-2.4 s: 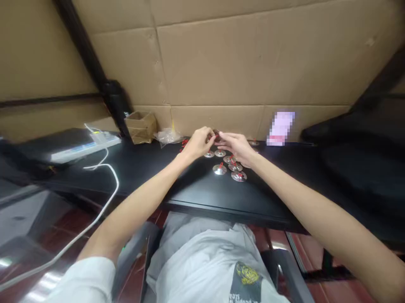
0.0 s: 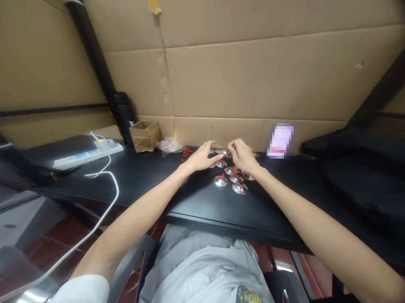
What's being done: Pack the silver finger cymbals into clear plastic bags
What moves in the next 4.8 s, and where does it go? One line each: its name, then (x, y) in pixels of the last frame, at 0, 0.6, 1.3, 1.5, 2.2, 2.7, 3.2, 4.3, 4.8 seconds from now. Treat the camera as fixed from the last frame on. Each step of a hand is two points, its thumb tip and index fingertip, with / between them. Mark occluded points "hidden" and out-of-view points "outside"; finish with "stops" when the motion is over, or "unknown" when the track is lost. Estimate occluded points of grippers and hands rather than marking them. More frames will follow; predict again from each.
silver finger cymbal: hidden (243, 154) (246, 154) (243, 150) (223, 150) (220, 148) (219, 146) (218, 149) (222, 153)
red elastic strap: hidden hidden (206, 151) (211, 152) (215, 150) (218, 149) (215, 148) (216, 149) (224, 149)
left hand: (222, 156)/(217, 143) (192, 161)/(194, 158) (211, 155)/(205, 155) (215, 155)/(210, 153) (219, 150)/(219, 154) (219, 150)/(217, 152) (218, 147)/(215, 151) (220, 150)/(217, 153) (218, 147)/(218, 147)
right hand: (230, 147)/(228, 149) (242, 157)/(239, 157) (245, 156)/(246, 148) (238, 152)/(240, 147) (225, 143)/(223, 152) (223, 145)/(219, 150) (220, 146)/(217, 145) (220, 152)/(219, 147) (224, 146)/(225, 149)

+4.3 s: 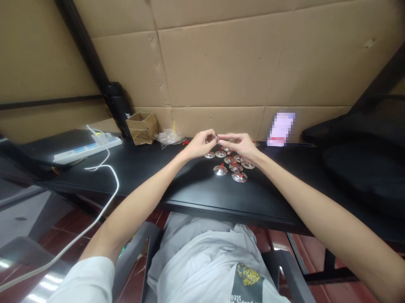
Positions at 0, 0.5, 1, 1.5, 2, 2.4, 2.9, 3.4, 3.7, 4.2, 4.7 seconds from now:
silver finger cymbal: (217, 139) (222, 143) (236, 138) hidden hidden hidden hidden hidden hidden hidden hidden
silver finger cymbal: hidden hidden hidden (242, 143) (247, 146) (247, 149) (246, 151) (247, 151) (247, 150) (250, 143) (236, 134)
red elastic strap: (216, 139) (224, 139) (237, 134) hidden hidden hidden hidden hidden hidden hidden hidden
red elastic strap: hidden hidden hidden hidden (188, 142) (189, 144) (189, 147) (194, 147) (196, 145) (202, 142) (212, 138)
left hand: (220, 140)/(217, 143) (218, 137)/(218, 137) (214, 143)/(215, 138) (193, 153)/(197, 142) (180, 155)/(187, 149) (182, 155)/(187, 151) (187, 157)/(188, 156) (195, 149)/(194, 149) (197, 149)/(197, 145) (202, 143)/(202, 145) (212, 141)/(213, 141)
right hand: (219, 142)/(218, 137) (223, 136)/(224, 139) (237, 133)/(236, 135) (248, 150)/(248, 132) (244, 147)/(245, 140) (242, 151)/(246, 146) (242, 153)/(248, 148) (242, 154)/(247, 150) (242, 152)/(246, 147) (244, 146)/(248, 142) (235, 128)/(238, 134)

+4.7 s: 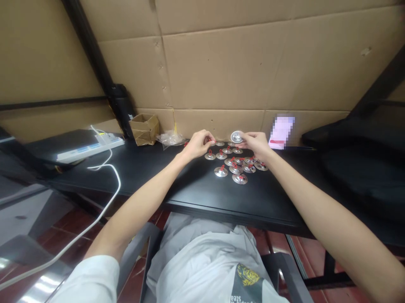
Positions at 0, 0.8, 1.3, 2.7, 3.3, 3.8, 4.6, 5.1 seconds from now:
silver finger cymbal: (237, 136) (219, 139) (219, 139) (225, 144) (248, 149) hidden hidden hidden
silver finger cymbal: (232, 144) (232, 144) (232, 144) (232, 144) (232, 144) (232, 144) (237, 151) (241, 145)
red elastic strap: (213, 140) (217, 140) (217, 140) (223, 139) (249, 144) hidden hidden hidden
left hand: (214, 143)/(214, 143) (217, 142)/(219, 142) (217, 143)/(218, 142) (222, 145)/(222, 143) (206, 146)/(209, 144) (205, 147)/(211, 142) (187, 150)/(193, 149) (191, 148)/(192, 150)
right hand: (236, 131)/(239, 137) (220, 137)/(221, 138) (220, 146)/(219, 137) (224, 137)/(225, 140) (251, 142)/(250, 144) (235, 142)/(231, 140) (234, 152)/(234, 148) (235, 145)/(235, 143)

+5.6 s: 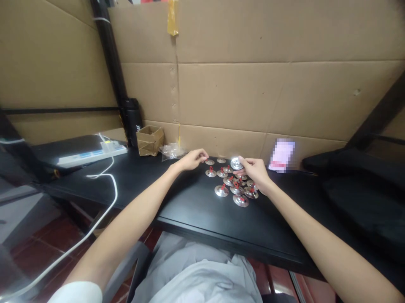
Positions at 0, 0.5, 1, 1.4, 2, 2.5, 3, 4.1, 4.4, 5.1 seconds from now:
silver finger cymbal: (237, 162) (229, 166) (228, 164) (228, 163) (226, 162) (225, 161) (225, 162) (224, 160) (225, 163) (238, 164)
red elastic strap: (208, 157) (226, 164) (225, 162) (224, 162) (221, 161) (220, 160) (220, 160) (224, 158) (228, 160) (240, 161)
left hand: (206, 158)/(208, 159) (229, 166)/(225, 163) (224, 165)/(228, 162) (225, 163)/(225, 162) (222, 164)/(223, 163) (222, 163)/(222, 163) (223, 164)/(223, 163) (224, 162)/(223, 161) (221, 167)/(221, 158) (198, 164)/(203, 160)
right hand: (236, 156)/(235, 164) (231, 162)/(227, 165) (230, 159)/(226, 160) (230, 159)/(226, 161) (228, 159)/(225, 160) (227, 160)/(223, 159) (225, 161)/(223, 158) (226, 162)/(225, 158) (227, 160)/(229, 161) (240, 163)/(239, 164)

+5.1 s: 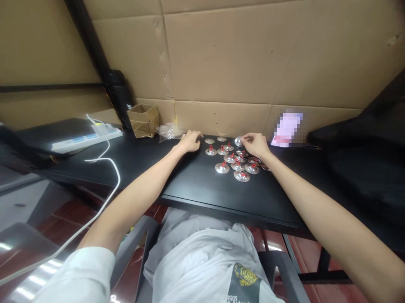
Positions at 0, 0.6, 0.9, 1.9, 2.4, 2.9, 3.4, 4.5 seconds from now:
red elastic strap: hidden (194, 137) (203, 140) (221, 141) (221, 142) (219, 138) (218, 136) (221, 137)
left hand: (197, 144)/(202, 139) (193, 145)/(196, 142) (205, 142)/(204, 143) (223, 143)/(222, 143) (222, 143)/(221, 144) (220, 141)/(219, 142) stops
right hand: (242, 140)/(240, 141) (219, 144)/(221, 143) (221, 149)/(222, 145) (225, 130)/(227, 142) (220, 134)/(220, 142) (220, 139)/(218, 136) (222, 142)/(219, 135) (223, 141)/(223, 138)

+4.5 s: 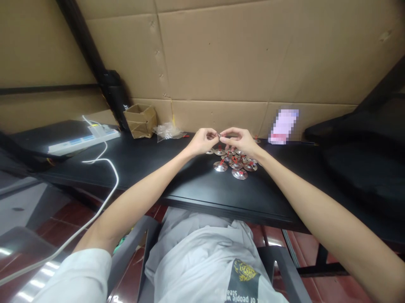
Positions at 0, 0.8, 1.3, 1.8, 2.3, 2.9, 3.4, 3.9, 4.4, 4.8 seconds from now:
left hand: (220, 138)/(220, 141) (221, 136)/(221, 139) (224, 135)/(223, 140) (222, 136)/(219, 135) (224, 135)/(221, 134) (220, 133)/(220, 134) (219, 134)/(219, 135) (218, 135)/(218, 135) (218, 134)/(217, 134) (222, 130)/(219, 134)
right hand: (220, 139)/(221, 136) (224, 130)/(225, 138) (224, 140)/(219, 129) (221, 132)/(218, 129) (223, 128)/(220, 127) (225, 125)/(221, 127) (223, 129)/(220, 127) (223, 129)/(219, 128) (220, 131)/(216, 129) (220, 134)/(216, 126)

